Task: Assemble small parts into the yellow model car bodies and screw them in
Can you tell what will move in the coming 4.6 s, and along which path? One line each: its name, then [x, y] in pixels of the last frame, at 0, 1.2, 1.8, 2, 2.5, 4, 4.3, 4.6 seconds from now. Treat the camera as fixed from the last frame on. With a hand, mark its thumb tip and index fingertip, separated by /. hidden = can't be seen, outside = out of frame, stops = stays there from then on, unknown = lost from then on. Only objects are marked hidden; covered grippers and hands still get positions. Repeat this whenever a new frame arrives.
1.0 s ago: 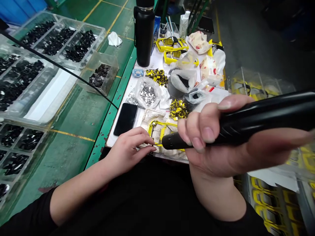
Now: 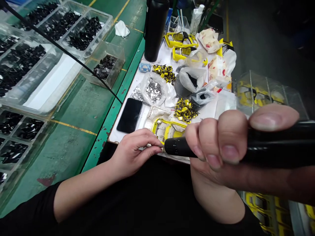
black electric screwdriver: [246, 144] [237, 131] [204, 109] [200, 109] [187, 103] [192, 111] [202, 89] outside
left hand: [161, 149]/[162, 148] [162, 155]/[156, 137] [159, 149]/[156, 141] [159, 149]/[155, 141] [158, 146]/[155, 140] [157, 146]/[156, 140] [155, 144]/[156, 138] [154, 143]/[156, 138]

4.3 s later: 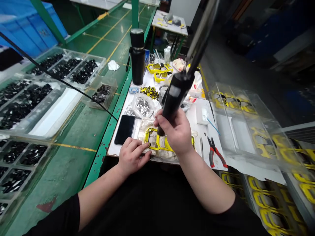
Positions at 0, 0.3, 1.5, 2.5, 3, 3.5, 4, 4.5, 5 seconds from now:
black electric screwdriver: [172, 102] [180, 50] stops
yellow model car body: [168, 141] [167, 142] [173, 200] [185, 184] [193, 188] [201, 188] [190, 186] [190, 189] [203, 180]
red-handled pliers: [215, 151] [215, 151] [215, 151] [215, 150] [222, 177] [208, 169] [199, 167] [199, 171] [225, 202]
left hand: [149, 150]/[149, 144] [149, 149]/[149, 144] [164, 169]/[177, 171] [178, 166]/[186, 168] [187, 167]/[192, 149] [199, 183]/[193, 149] [199, 182]/[189, 154] [197, 181]/[188, 154] [204, 210]/[192, 140]
right hand: [158, 117]/[160, 111] [169, 133]/[172, 122] [226, 196]/[209, 176] [209, 159]/[216, 151] [214, 182]/[212, 168] [202, 176]/[198, 163] [197, 175]/[193, 164] [194, 177]/[191, 162] [207, 197]/[207, 177]

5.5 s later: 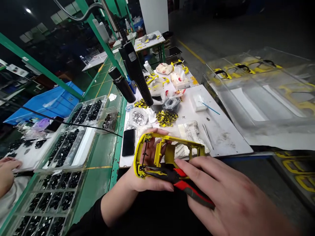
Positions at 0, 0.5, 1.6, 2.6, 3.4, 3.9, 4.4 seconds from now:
yellow model car body: [167, 157] [166, 151] [177, 150] [180, 148] [194, 164] [202, 175] [201, 172]
red-handled pliers: [178, 179] [194, 176] [221, 133] stops
left hand: [174, 188]/[158, 132] [172, 187]/[158, 124] [186, 165]/[181, 138] [190, 164]/[181, 138] [218, 226]/[214, 138] outside/[232, 148] [243, 235]/[233, 152]
right hand: [195, 186]/[175, 165] [203, 184]/[189, 160] [179, 145]/[178, 135] [180, 144]/[181, 134] [198, 175]/[194, 164] [206, 187]/[202, 181] [209, 181]/[207, 185]

